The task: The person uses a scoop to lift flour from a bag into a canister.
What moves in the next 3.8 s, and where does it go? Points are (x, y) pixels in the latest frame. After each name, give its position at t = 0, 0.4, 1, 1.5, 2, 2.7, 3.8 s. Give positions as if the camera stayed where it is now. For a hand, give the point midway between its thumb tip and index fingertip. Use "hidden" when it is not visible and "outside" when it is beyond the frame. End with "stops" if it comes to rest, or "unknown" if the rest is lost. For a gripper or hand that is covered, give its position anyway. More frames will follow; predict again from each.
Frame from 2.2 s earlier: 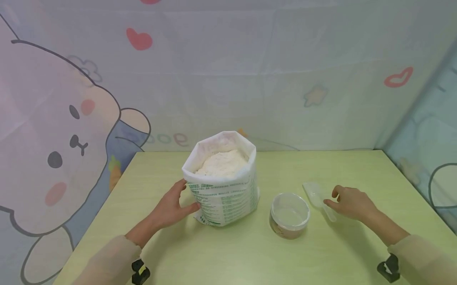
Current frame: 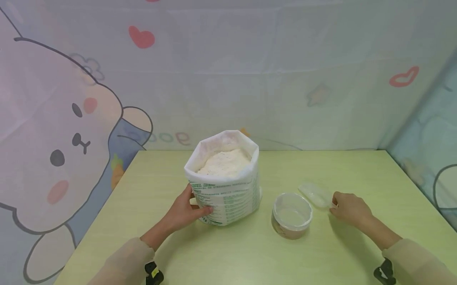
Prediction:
translucent plastic scoop: (318, 197) (317, 198) (317, 193) (314, 183) (312, 169) (308, 152) (300, 127)
right hand: (325, 203) (326, 202) (327, 196) (328, 185) (325, 171) (324, 155) (317, 129)

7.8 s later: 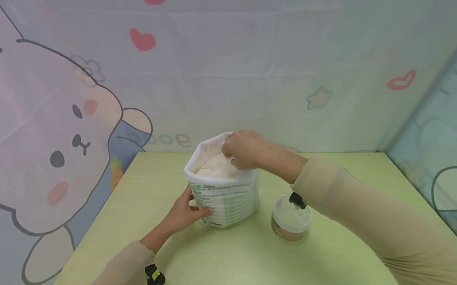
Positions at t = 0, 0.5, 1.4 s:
right hand: (232, 158) (235, 157) (245, 147)

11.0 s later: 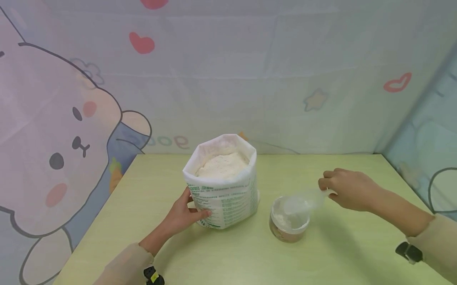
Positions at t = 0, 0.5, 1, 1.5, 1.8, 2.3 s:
translucent plastic scoop: (305, 203) (304, 195) (303, 182) (299, 161) (296, 151) (290, 138)
right hand: (321, 193) (321, 188) (318, 177) (317, 159) (314, 149) (307, 137)

